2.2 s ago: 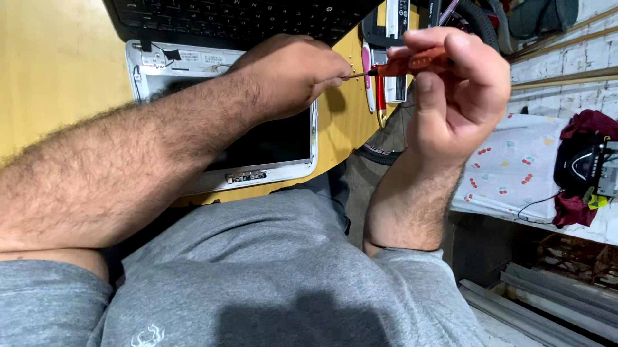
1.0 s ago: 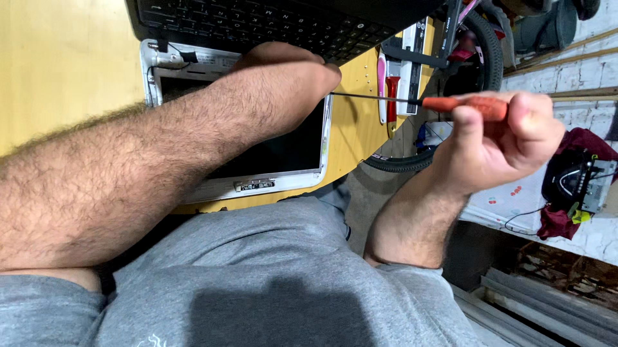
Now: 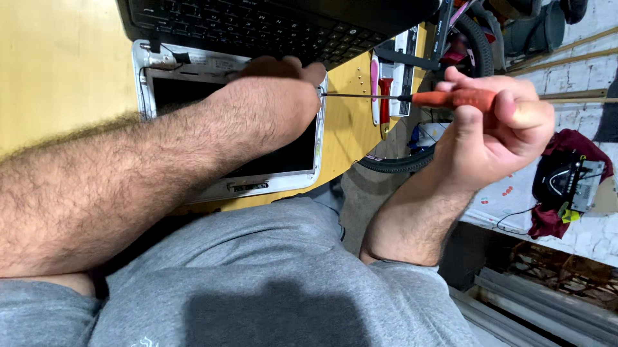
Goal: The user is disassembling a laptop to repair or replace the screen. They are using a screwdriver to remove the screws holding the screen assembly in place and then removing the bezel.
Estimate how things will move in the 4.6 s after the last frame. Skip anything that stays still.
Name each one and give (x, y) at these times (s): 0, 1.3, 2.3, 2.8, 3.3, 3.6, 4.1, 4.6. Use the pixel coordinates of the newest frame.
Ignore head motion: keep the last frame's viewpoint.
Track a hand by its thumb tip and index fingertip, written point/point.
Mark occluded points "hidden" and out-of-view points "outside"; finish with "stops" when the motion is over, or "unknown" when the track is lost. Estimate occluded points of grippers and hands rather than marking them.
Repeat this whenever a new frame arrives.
orange-handled screwdriver: (425, 98) (442, 94) (459, 98) (452, 79) (442, 84) (457, 81) (429, 87) (440, 89)
left hand: (274, 109)/(295, 86) (301, 125)/(306, 98) (213, 179)/(200, 142) (200, 194)/(181, 157) (205, 203)/(180, 155) (208, 212)/(182, 158) (208, 214)/(181, 169) (204, 213)/(169, 186)
right hand: (471, 108)/(501, 105) (483, 103)/(510, 81) (464, 88)/(482, 88) (434, 78)/(466, 83) (427, 81)/(473, 80) (434, 76)/(494, 84) (432, 61)/(495, 93) (465, 74)/(497, 84)

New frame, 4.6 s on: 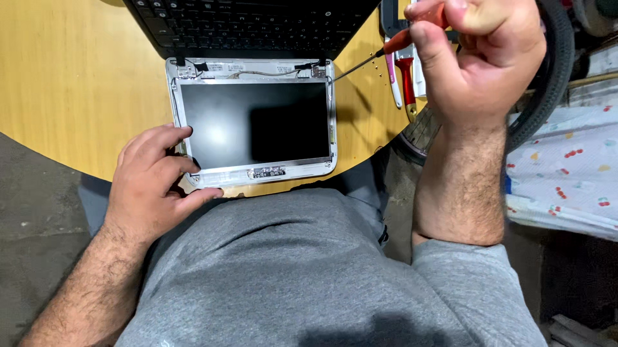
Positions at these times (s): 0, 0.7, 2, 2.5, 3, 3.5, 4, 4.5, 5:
orange-handled screwdriver: (397, 42) (526, 104) (369, 159) (363, 164) (337, 167) (335, 166) (333, 165) (503, 127) (403, 40)
small white laptop with black keyboard: (249, 67) (249, 67) (244, 53) (240, 58) (241, 69) (238, 66) (248, 66) (237, 62) (237, 62)
left hand: (222, 193)/(193, 170) (212, 191)/(187, 170) (145, 174)/(123, 166) (166, 192)/(147, 169) (193, 142)/(162, 109) outside outside (297, 110)/(302, 98) (298, 133)/(310, 102)
right hand: (419, 21)/(456, 23) (579, 125)/(584, 90) (338, 170)/(342, 133) (336, 177)/(335, 144) (321, 172)/(320, 152) (318, 173)/(321, 154) (323, 171)/(324, 152) (538, 143)/(521, 131) (476, 31)/(444, 28)

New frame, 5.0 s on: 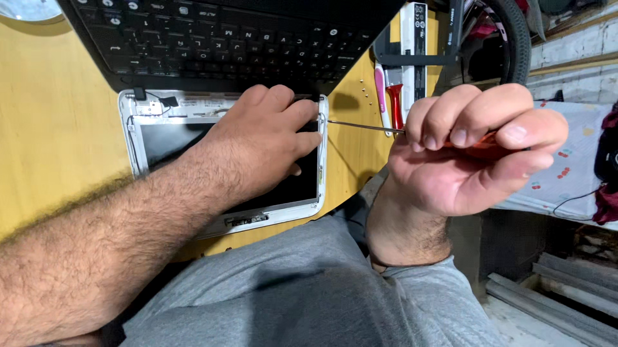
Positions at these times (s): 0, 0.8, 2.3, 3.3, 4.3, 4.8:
orange-handled screwdriver: (449, 141) (405, 114) (396, 109) (407, 137) (395, 116) (383, 117)
left hand: (291, 175)/(304, 143) (292, 175)/(303, 149) (289, 178)/(303, 151) (288, 178)/(303, 150) (294, 170)/(324, 124) (296, 172)/(328, 113)
right hand: (544, 160)/(500, 140) (512, 108)/(474, 109) (530, 107)/(507, 99) (429, 155)/(491, 143) (416, 118)/(486, 105) (406, 125)/(469, 111)

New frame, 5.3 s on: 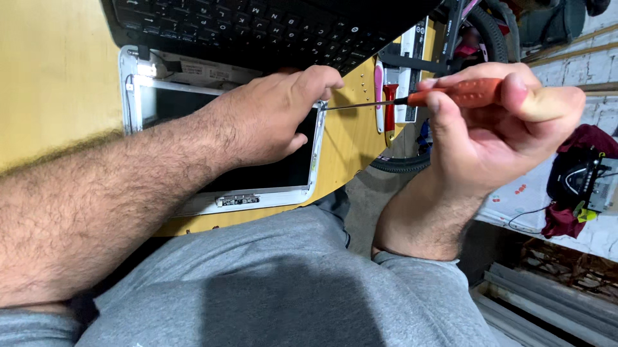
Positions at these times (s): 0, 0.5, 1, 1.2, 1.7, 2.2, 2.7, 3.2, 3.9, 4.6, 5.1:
orange-handled screwdriver: (417, 98) (429, 113) (429, 112) (430, 102) (422, 105) (431, 114) (451, 115) (398, 107) (401, 100) (432, 99) (418, 100)
left hand: (298, 144)/(333, 92) (300, 144)/(334, 87) (301, 143)/(335, 85) (301, 143)/(333, 85) (300, 142)/(332, 84) (300, 143)/(334, 87) (299, 142)/(334, 84) (302, 142)/(333, 80) (306, 138)/(334, 85) (366, 110)/(345, 113) (368, 109)/(366, 113)
right hand: (433, 93)/(513, 95) (496, 123)/(516, 108) (454, 121)/(522, 113) (450, 108)/(523, 102) (441, 98)/(513, 110) (518, 132)/(520, 111) (537, 119)/(502, 105) (537, 113)/(501, 105) (540, 87)/(489, 97) (533, 112)/(482, 69) (462, 118)/(524, 64)

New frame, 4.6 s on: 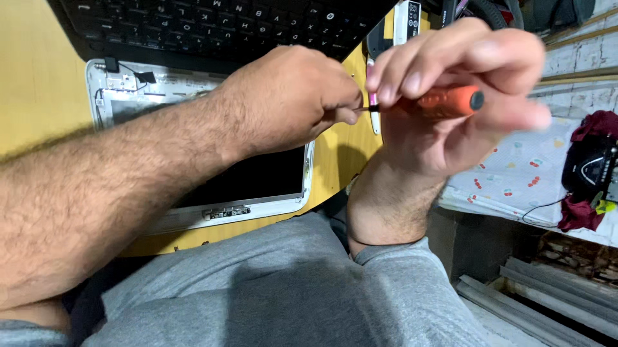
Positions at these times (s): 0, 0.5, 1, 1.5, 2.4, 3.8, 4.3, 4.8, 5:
orange-handled screwdriver: (410, 105) (398, 105) (402, 124) (401, 121) (413, 121) (417, 123) (414, 118) (417, 122) (421, 117)
left hand: (354, 113)/(332, 118) (355, 112)/(354, 117) (352, 113)/(362, 118) (351, 97)/(364, 97) (351, 94)/(366, 90) stops
right hand: (523, 117)/(465, 69) (448, 122)/(513, 61) (425, 142)/(491, 124) (439, 132)/(487, 120) (430, 129)/(514, 112) (431, 129)/(519, 140) (437, 127)/(518, 107) (433, 122)/(517, 115) (437, 116)/(524, 106)

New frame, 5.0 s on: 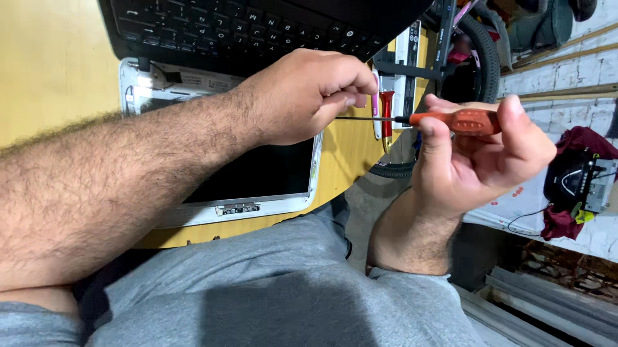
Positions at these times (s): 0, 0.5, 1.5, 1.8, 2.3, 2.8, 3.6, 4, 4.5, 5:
orange-handled screwdriver: (422, 120) (423, 116) (445, 205) (444, 205) (444, 195) (464, 169) (439, 145) (432, 143) stops
left hand: (354, 99)/(371, 96) (356, 98)/(373, 95) (303, 146)/(322, 123) (311, 132)/(323, 125) (205, 198)/(195, 169) (186, 233)/(157, 173) (188, 233)/(159, 177) stops
right hand: (436, 119)/(510, 110) (447, 116)/(513, 106) (463, 214)/(492, 207) (460, 214)/(487, 207) (464, 207)/(490, 200) (475, 178)/(524, 177) (457, 155)/(511, 151) (455, 152)/(511, 148) (457, 154)/(511, 151) (456, 157)/(509, 154)

